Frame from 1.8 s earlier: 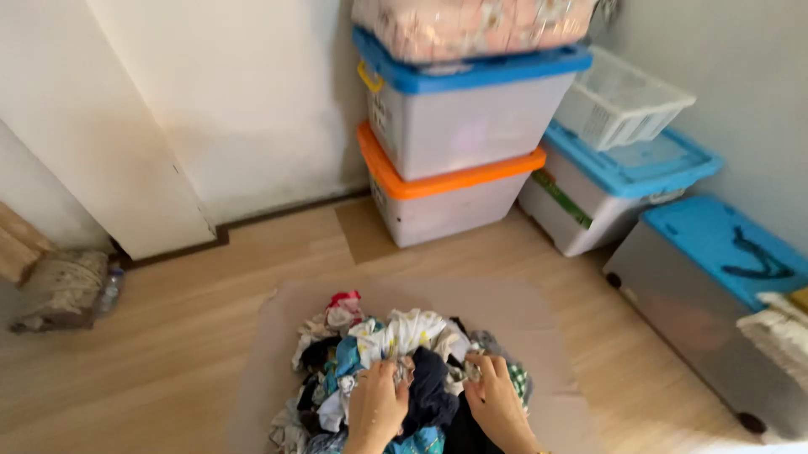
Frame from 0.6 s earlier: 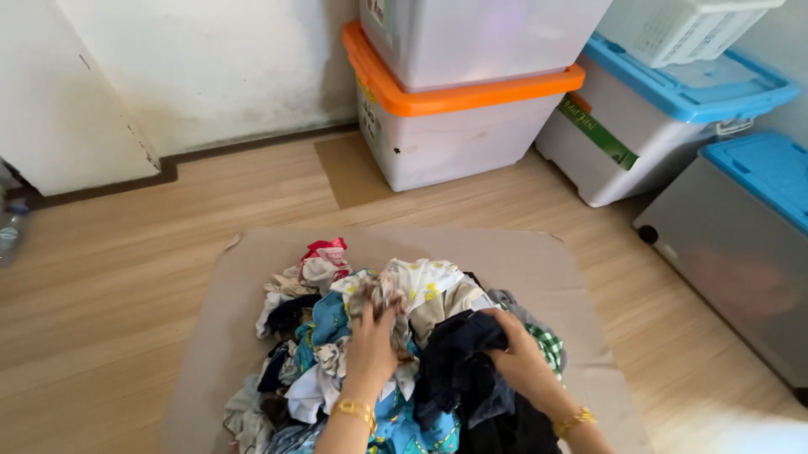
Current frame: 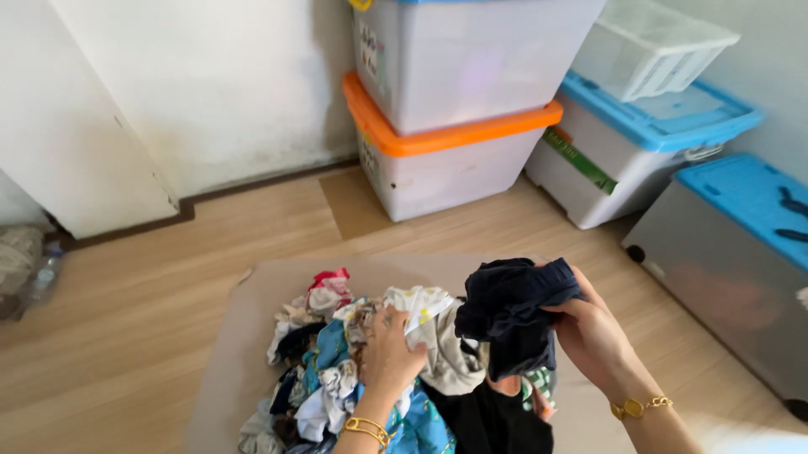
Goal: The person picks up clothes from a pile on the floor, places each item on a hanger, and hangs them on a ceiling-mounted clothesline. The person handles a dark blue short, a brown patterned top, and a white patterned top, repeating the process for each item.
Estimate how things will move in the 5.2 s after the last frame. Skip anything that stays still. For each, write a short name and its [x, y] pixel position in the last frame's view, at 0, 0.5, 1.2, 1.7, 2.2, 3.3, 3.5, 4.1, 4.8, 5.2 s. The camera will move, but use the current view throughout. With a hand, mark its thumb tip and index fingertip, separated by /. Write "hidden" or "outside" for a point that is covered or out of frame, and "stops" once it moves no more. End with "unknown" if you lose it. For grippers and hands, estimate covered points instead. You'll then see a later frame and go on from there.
dark blue shorts: [515, 313] [712, 190] hidden hidden hidden hidden hidden hidden hidden hidden
left hand: [421, 345]/[409, 318] [540, 218]/[535, 216] unknown
right hand: [545, 305]/[536, 264] outside unknown

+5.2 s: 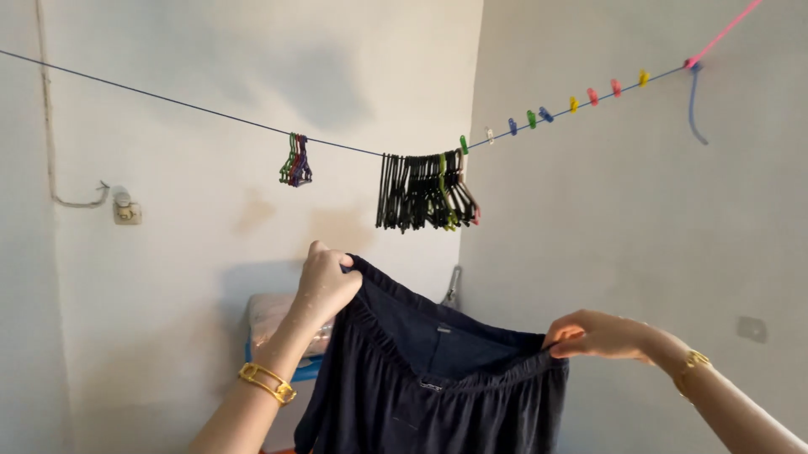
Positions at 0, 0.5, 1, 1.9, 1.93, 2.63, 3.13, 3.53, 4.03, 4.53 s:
dark blue shorts: [432, 385] [318, 347] [283, 329] [281, 320] [282, 320] [320, 364] [374, 401] [424, 419] [413, 419] [381, 414]
black plastic hanger: hidden hidden hidden [359, 195] [359, 192] [478, 288] [513, 316] [559, 353] [576, 293] [538, 270]
left hand: [351, 277]/[350, 271] [323, 301]/[319, 303] [274, 317]/[276, 315] [270, 309]/[275, 304] [271, 309]/[276, 302] [319, 280]/[329, 276] [387, 291]/[404, 272] [473, 279]/[454, 259] [456, 237]/[433, 256] [412, 229]/[391, 253]
right hand: [551, 354]/[544, 354] [417, 265]/[414, 270] [331, 210]/[337, 208] [375, 196]/[372, 192] [377, 195]/[373, 191] [518, 335]/[515, 330] unknown

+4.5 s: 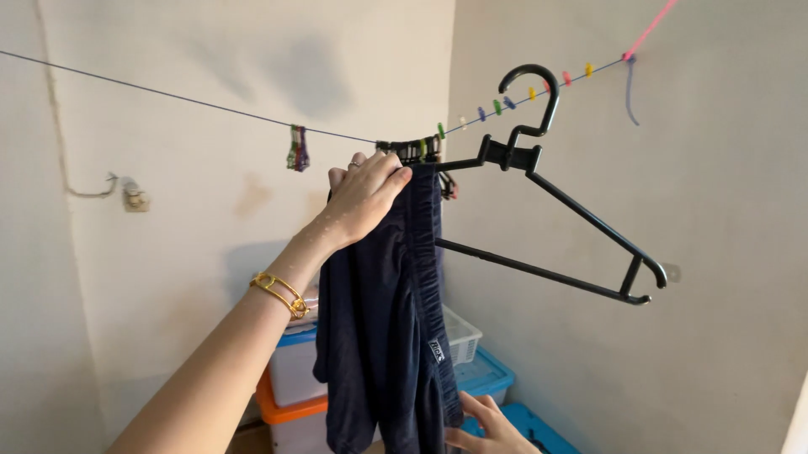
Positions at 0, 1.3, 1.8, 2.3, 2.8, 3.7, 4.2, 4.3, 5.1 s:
dark blue shorts: [385, 322] [327, 359] [232, 354] outside outside hidden hidden hidden hidden
black plastic hanger: [505, 199] [342, 241] [228, 251] outside hidden hidden hidden hidden hidden
left hand: [404, 171]/[388, 192] [253, 242]/[245, 248] [115, 253]/[107, 263] outside unknown
right hand: [443, 423]/[439, 400] [428, 275]/[430, 253] [298, 277]/[295, 271] [15, 244]/[39, 264] outside unknown

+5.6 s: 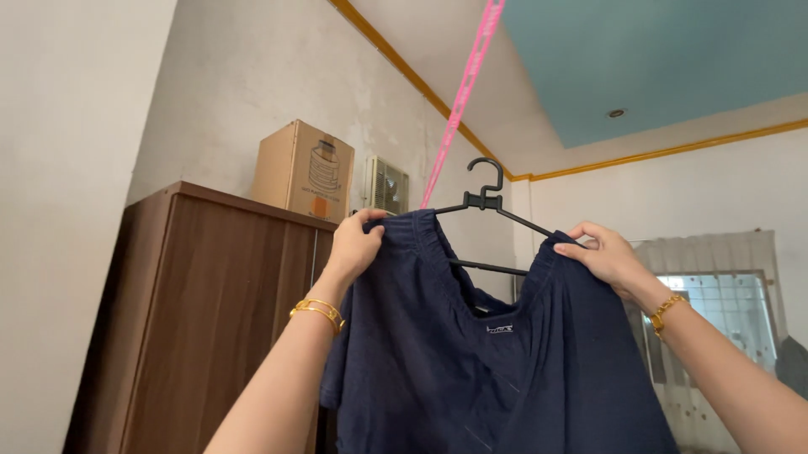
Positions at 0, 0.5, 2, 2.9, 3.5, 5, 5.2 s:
dark blue shorts: [486, 353] [473, 337] [471, 369] [448, 378] [425, 384] hidden hidden
black plastic hanger: [482, 224] [468, 224] [441, 264] [431, 276] [431, 276] hidden hidden
left hand: [383, 224]/[386, 211] [384, 220]/[388, 208] [377, 292]/[384, 282] [369, 336]/[346, 330] outside/[241, 440] unknown
right hand: [557, 250]/[562, 243] [553, 244]/[558, 236] [537, 279]/[540, 271] [555, 381]/[565, 365] outside/[542, 436] unknown

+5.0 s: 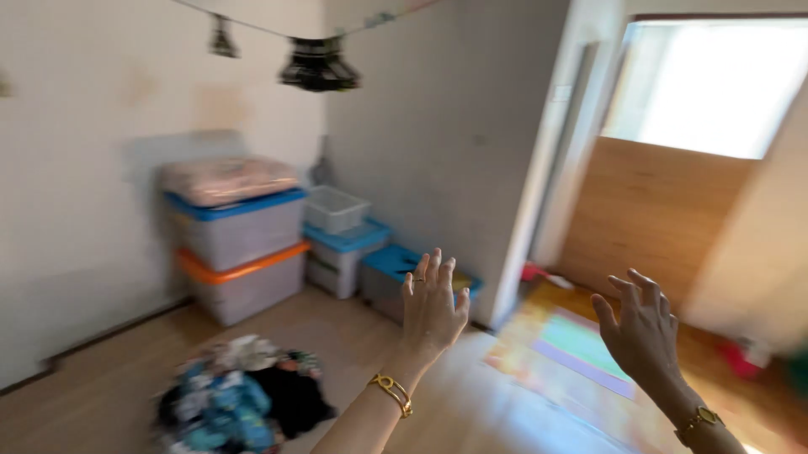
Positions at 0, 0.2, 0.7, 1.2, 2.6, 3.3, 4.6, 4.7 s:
brown patterned top: hidden hidden hidden hidden [248, 297] [322, 211] [412, 186] [405, 204]
left hand: [464, 293]/[451, 263] [361, 288]/[350, 267] [222, 289]/[216, 278] [215, 343]/[211, 338] [252, 305]/[246, 300] [298, 180]/[303, 179] [373, 159]/[378, 160] [374, 176]/[375, 185]
right hand: [596, 305]/[610, 283] [463, 278]/[473, 260] [298, 268]/[305, 256] [272, 331]/[275, 327] [257, 296]/[261, 294] [396, 197]/[403, 201] [455, 182]/[459, 177] [449, 196]/[452, 199]

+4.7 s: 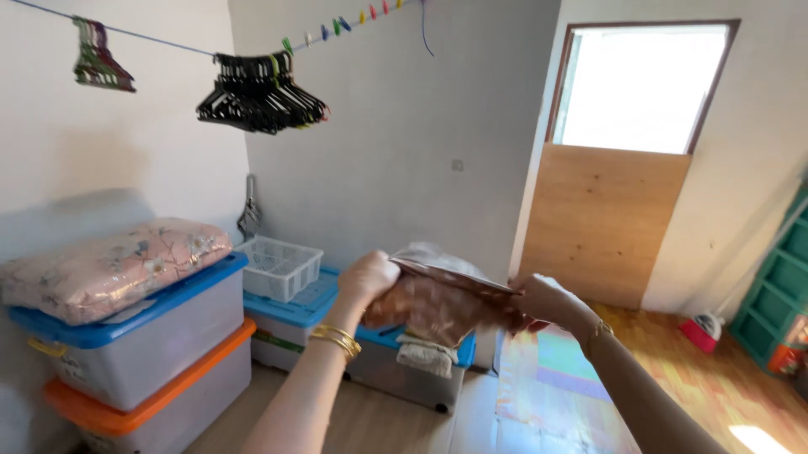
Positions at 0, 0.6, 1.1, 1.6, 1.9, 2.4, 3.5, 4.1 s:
brown patterned top: [444, 296] [428, 335] [450, 331] [470, 326] [449, 283] [431, 330] [414, 353] [448, 317]
left hand: [387, 259]/[386, 270] [403, 265]/[402, 272] [400, 290]/[410, 303] [442, 327]/[445, 345] [383, 304]/[361, 318] [357, 259]/[360, 256] [440, 223]/[440, 238] [408, 310]/[401, 291]
right hand: [513, 275]/[514, 276] [467, 340]/[475, 347] [518, 320]/[501, 302] [518, 314]/[494, 322] [540, 320]/[526, 326] [500, 257]/[479, 268] [497, 260]/[496, 260] [483, 222]/[471, 220]

